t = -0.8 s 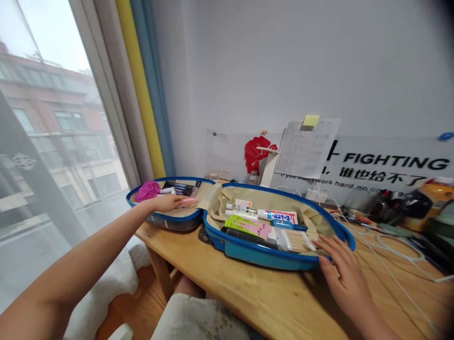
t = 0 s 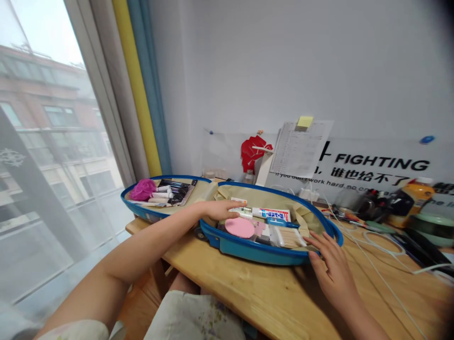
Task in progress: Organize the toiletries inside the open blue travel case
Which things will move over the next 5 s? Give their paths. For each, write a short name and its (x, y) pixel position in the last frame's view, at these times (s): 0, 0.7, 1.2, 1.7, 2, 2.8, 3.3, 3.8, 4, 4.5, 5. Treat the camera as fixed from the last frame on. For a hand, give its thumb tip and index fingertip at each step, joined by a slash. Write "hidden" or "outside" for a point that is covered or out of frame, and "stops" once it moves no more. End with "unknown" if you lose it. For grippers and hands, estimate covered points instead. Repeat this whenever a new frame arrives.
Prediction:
slim white cosmetic tube: (157, 200) (157, 200) (162, 198) (165, 195) (183, 199) (239, 210) (238, 214) (234, 213) stops
white cosmetic tube: (162, 195) (162, 195) (162, 195) (162, 195) (162, 195) (162, 195) (162, 195) (162, 195) (163, 195) (166, 196) (209, 176)
left hand: (239, 219)/(247, 207) (241, 228)/(248, 210) (164, 195)/(168, 193) (159, 203)/(163, 202) (166, 192)/(167, 191) (236, 213)/(240, 210) (239, 208)/(237, 212) (222, 175)/(227, 175) (188, 177)/(191, 177) (164, 199)/(164, 196) (204, 180)/(206, 177)

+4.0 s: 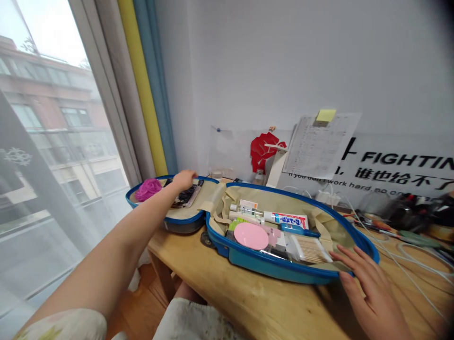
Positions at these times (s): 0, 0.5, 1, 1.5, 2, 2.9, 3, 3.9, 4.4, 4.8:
white cosmetic tube: (168, 196) (171, 197) (217, 177) (248, 212) (246, 214) (243, 212) stops
small white tube: (169, 190) (169, 190) (169, 190) (169, 190) (169, 190) (170, 193) (172, 194) (248, 201) (247, 207) (246, 207)
left hand: (194, 178)/(197, 178) (169, 200)/(170, 197) (211, 181)/(213, 178) (242, 210)/(245, 208) (240, 209)/(245, 210) (168, 198)/(169, 197) (169, 200)/(170, 197) (243, 203)/(245, 199) (241, 207)/(246, 207) (243, 202)/(247, 203)

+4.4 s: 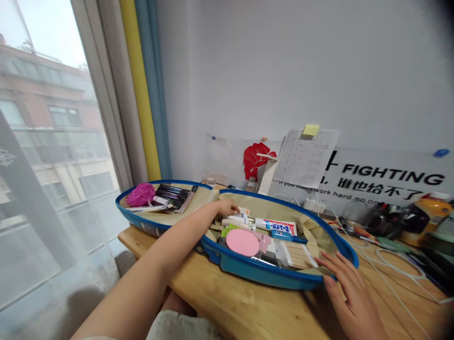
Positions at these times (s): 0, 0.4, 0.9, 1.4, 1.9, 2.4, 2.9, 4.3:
short white bottle: (160, 200) (160, 200) (181, 195) (202, 190) (222, 185) (241, 209) stops
left hand: (234, 213)/(239, 213) (236, 208)/(239, 209) (178, 192)/(182, 188) (165, 204)/(167, 201) (219, 187)/(224, 181) (234, 209)/(240, 206) (237, 202)/(243, 203) unknown

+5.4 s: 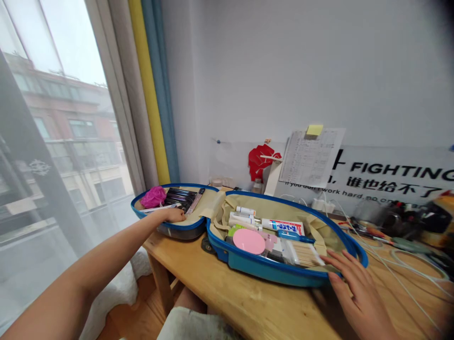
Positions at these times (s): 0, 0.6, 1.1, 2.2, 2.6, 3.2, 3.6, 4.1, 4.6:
small thin clip-like tool: (184, 215) (213, 188) (276, 214) (277, 232) (274, 226) (260, 214) (262, 215) (271, 224) (273, 231)
left hand: (185, 219)/(182, 219) (213, 191)/(210, 194) (276, 218)/(279, 217) (274, 235)/(278, 237) (279, 225)/(275, 229) (266, 212)/(265, 207) (268, 205)/(271, 210) (271, 225)/(274, 225) (270, 232)/(273, 232)

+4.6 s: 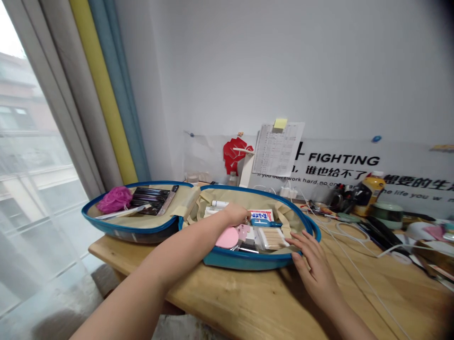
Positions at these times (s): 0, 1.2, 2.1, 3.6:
left hand: (244, 222)/(247, 221) (246, 199)/(248, 201) (242, 221)/(248, 218) unknown

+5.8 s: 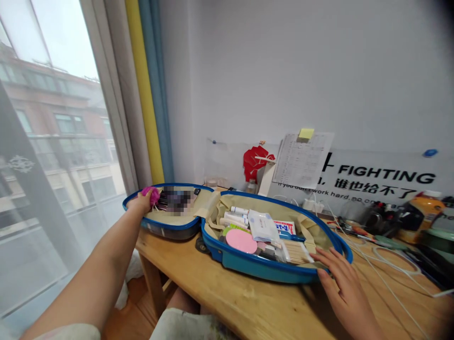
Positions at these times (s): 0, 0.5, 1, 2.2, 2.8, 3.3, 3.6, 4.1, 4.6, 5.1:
blue travel case: (229, 234) (229, 234) (229, 234) (229, 234) (229, 234) (229, 234) (229, 234) (229, 234) (229, 234) (221, 230)
magenta bath pouf: (150, 195) (155, 191) (264, 195) (291, 222) stops
pack of dark toothbrushes: (177, 200) (177, 200) (177, 200) (180, 200) (175, 200) (192, 185) (228, 199) (239, 224) (235, 224) (235, 224)
left hand: (155, 205)/(151, 190) (151, 186)/(150, 186) (252, 190)/(252, 190) (170, 208)/(174, 199) (172, 213)/(180, 204) (178, 198)/(187, 186) (206, 205)/(220, 205) (224, 222)/(230, 229) (200, 208)/(206, 203) (174, 229)/(179, 228)

